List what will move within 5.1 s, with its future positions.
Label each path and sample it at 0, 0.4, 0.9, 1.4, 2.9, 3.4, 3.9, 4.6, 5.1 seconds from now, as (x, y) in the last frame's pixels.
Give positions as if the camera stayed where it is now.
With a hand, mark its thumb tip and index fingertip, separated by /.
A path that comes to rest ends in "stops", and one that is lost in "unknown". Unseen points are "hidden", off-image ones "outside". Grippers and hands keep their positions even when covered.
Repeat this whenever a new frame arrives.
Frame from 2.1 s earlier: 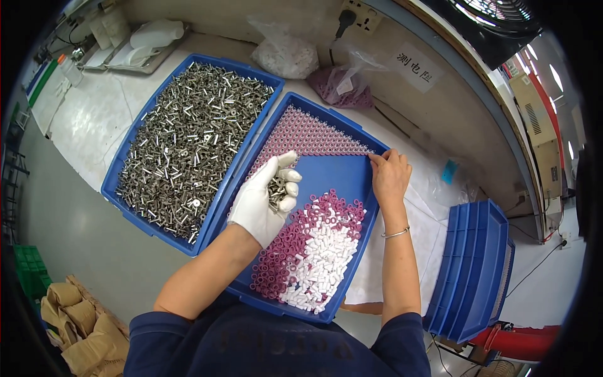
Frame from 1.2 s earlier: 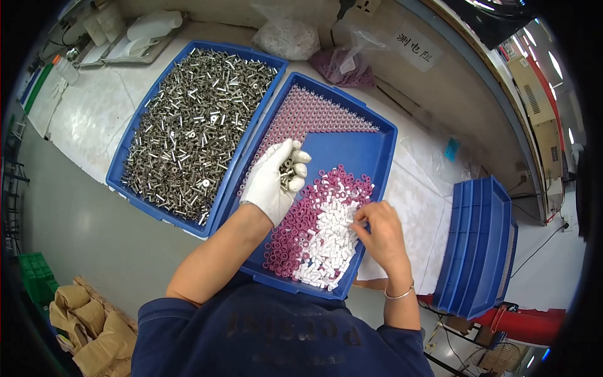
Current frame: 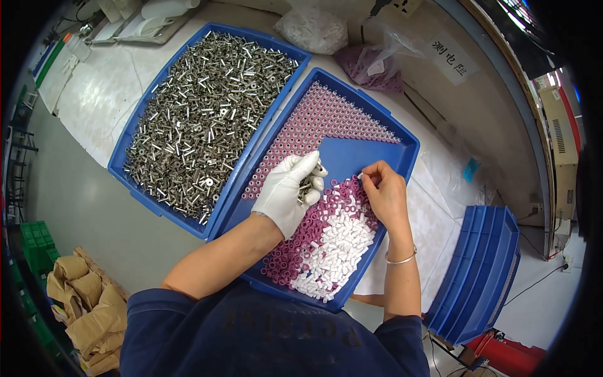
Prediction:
handful of metal pins: (306, 187) (308, 186) (309, 195) (295, 175) (304, 184) (311, 181) (308, 186) (304, 182) (306, 181)
purple ring: (361, 176) (355, 176) (327, 176) (331, 143) hidden hidden hidden hidden hidden
white sleeve: hidden (355, 176) (329, 180) hidden hidden hidden hidden hidden hidden
purple ring: hidden hidden hidden hidden (335, 185) (334, 174) (321, 168) (339, 142) hidden
white sleeve: hidden hidden hidden hidden (334, 183) (336, 176) (322, 172) hidden hidden
left hand: (309, 155)/(313, 162) (314, 157)/(313, 166) (321, 163)/(316, 171) (286, 147)/(302, 149) (310, 151)/(321, 149) (313, 156)/(310, 164) (310, 153)/(317, 165) (300, 150)/(318, 152) (304, 152)/(322, 149)
right hand: (365, 180)/(366, 179) (361, 179)/(363, 178) (337, 184)/(335, 180) (338, 146)/(339, 143) (344, 192)/(343, 187) (337, 182)/(339, 176) (331, 174)/(329, 168) (344, 149)/(347, 147) (342, 225)/(348, 222)

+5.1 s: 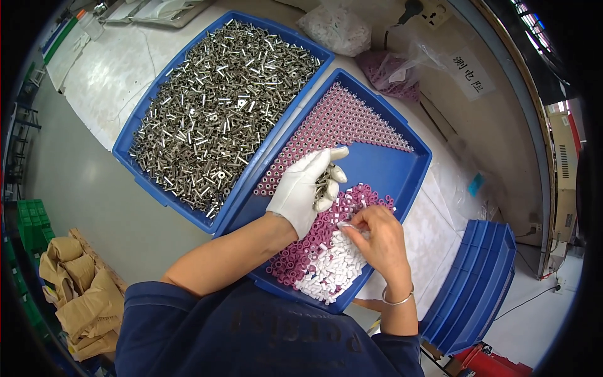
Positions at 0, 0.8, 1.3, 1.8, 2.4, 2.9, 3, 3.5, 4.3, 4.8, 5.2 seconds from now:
handful of metal pins: (323, 183) (328, 181) (331, 187) (323, 189) (323, 186) (323, 188) (323, 189) (331, 186) (329, 198) (323, 191) (326, 182)
purple ring: hidden (340, 195) (348, 180) (359, 157) hidden hidden hidden hidden hidden hidden hidden
white sleeve: (341, 224) (346, 202) (349, 183) hidden hidden hidden hidden hidden hidden hidden hidden
purple ring: hidden hidden hidden hidden hidden hidden hidden (346, 208) (346, 186) (353, 169) (363, 146)
white sleeve: hidden hidden hidden hidden hidden (346, 225) (346, 223) (346, 212) (346, 189) hidden hidden
left hand: (324, 153)/(341, 152) (331, 154)/(331, 160) (336, 162)/(328, 173) (325, 156)/(338, 162) (325, 154)/(340, 157) (326, 156)/(339, 161) (327, 156)/(338, 160) (338, 161)/(341, 168) (344, 170)/(338, 180) (330, 157)/(340, 167) (325, 158)/(343, 164)
right hand: (352, 229)/(358, 227) (348, 195)/(349, 192) (348, 187)/(353, 180) (361, 164)/(363, 157) (366, 163)/(368, 159) (354, 231)/(356, 229) (357, 222)/(360, 220) (350, 210)/(354, 209) (346, 193)/(352, 190) (358, 177)/(361, 171) (368, 150)/(369, 146)

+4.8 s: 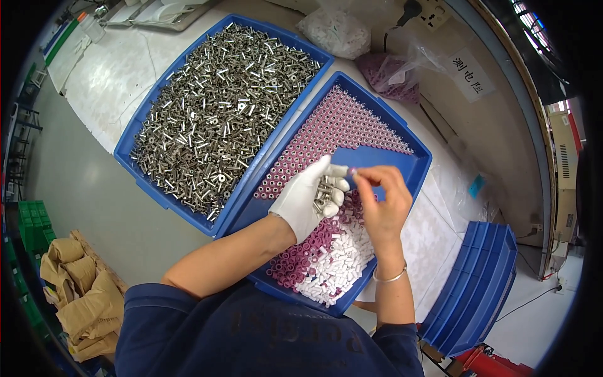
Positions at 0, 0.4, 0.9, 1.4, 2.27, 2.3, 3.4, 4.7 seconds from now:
handful of metal pins: (323, 194) (325, 185) (326, 192) (324, 192) (330, 192) (330, 192) (329, 199) (336, 195)
purple ring: (352, 172) (363, 148) hidden hidden hidden hidden hidden hidden
purple ring: hidden hidden hidden (340, 210) (348, 185) (348, 185) hidden hidden
left hand: (330, 160)/(339, 170) (324, 161)/(342, 166) (331, 162)/(346, 163) (332, 160)/(340, 162) (338, 166)/(327, 176) (339, 167)/(328, 177) (333, 166)/(347, 173) (343, 173)/(339, 182)
right hand: (358, 179)/(361, 174) (368, 153)/(369, 148) (354, 218)/(354, 216) (343, 221)/(344, 217) (351, 195)/(355, 187) (351, 194)/(354, 187) (374, 172)/(377, 167) (366, 197)/(370, 190)

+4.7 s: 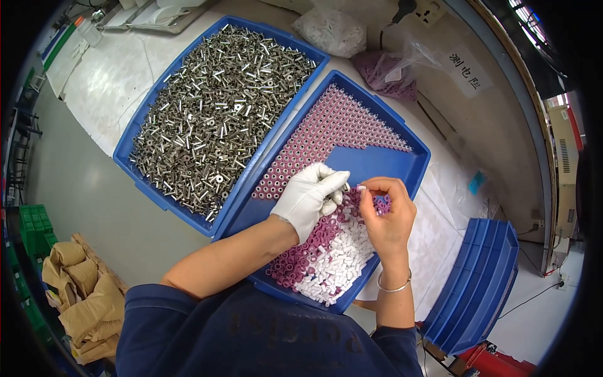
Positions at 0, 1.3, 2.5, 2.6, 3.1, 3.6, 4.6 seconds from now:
purple ring: hidden hidden (355, 185) (356, 184) (349, 190) (378, 158) hidden
left hand: (340, 172)/(337, 181) (335, 165)/(347, 179) (340, 168)/(344, 172) (339, 169)/(341, 175) (345, 174)/(338, 185) (335, 166)/(348, 172) (342, 173)/(351, 170)
right hand: (364, 196)/(368, 189) (373, 167)/(375, 167) (359, 190)/(360, 191) (359, 189)/(360, 187) (349, 196)/(353, 190) (381, 164)/(382, 160) (355, 216)/(352, 207)

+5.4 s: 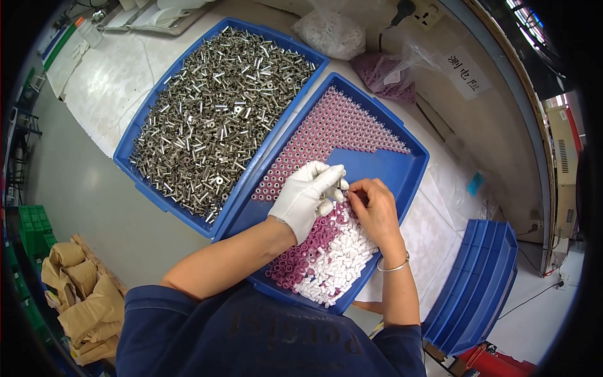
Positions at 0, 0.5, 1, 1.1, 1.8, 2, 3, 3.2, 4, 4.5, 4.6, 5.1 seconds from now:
handful of metal pins: (326, 195) (329, 199) (321, 190) (319, 190) (314, 184) (314, 184) (316, 184) (315, 187) (346, 185) (348, 194) (348, 193) (341, 181)
purple ring: (346, 192) (346, 189) (378, 160) (384, 156) hidden hidden hidden hidden hidden hidden hidden hidden
purple ring: hidden hidden hidden hidden hidden hidden hidden hidden (368, 186) (365, 184) (363, 182) (383, 153)
left hand: (335, 169)/(333, 175) (340, 174)/(333, 184) (321, 157)/(336, 163) (320, 162)/(336, 165) (313, 152)/(325, 155) (314, 154)/(332, 159) (319, 154)/(338, 154) (320, 158)/(335, 158) (351, 161)/(347, 167) (357, 171)/(353, 178) (357, 172)/(356, 178) (341, 160)/(349, 158)
right hand: (351, 199)/(353, 195) (351, 198)/(353, 193) (380, 169)/(381, 164) (388, 160)/(390, 159) (344, 155)/(345, 154) (342, 154)/(343, 151) (350, 162)/(350, 156) (374, 174)/(375, 168) (372, 190)/(374, 188) (367, 189)/(371, 185) (365, 191)/(368, 185) (389, 157)/(390, 153)

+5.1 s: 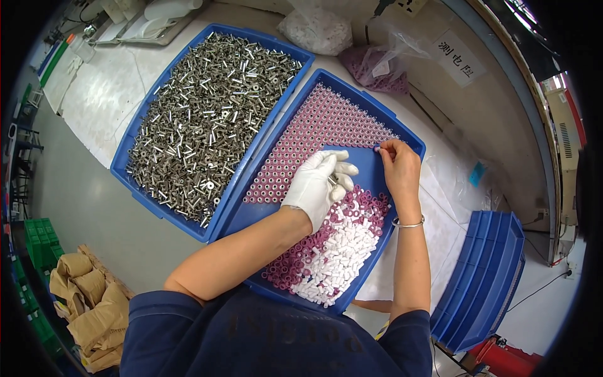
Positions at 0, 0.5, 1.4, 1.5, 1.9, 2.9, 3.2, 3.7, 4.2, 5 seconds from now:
purple ring: hidden hidden hidden (356, 189) (363, 177) (366, 166) (383, 148) hidden hidden hidden
left hand: (331, 158)/(340, 154) (341, 155)/(351, 159) (339, 153)/(347, 156) (341, 154)/(345, 158) (345, 159)/(338, 169) (347, 167)/(351, 168) (343, 159)/(345, 156) (339, 153)/(349, 156) (344, 156)/(351, 159) (353, 171)/(346, 181)
right hand: (384, 151)/(385, 147) (365, 194)/(366, 191) (363, 192)/(364, 188) (361, 191)/(362, 188) (363, 183)/(367, 177) (369, 172)/(373, 168) (388, 151)/(391, 149) (372, 191)/(373, 189) (368, 214)/(369, 211) (364, 193)/(361, 181)

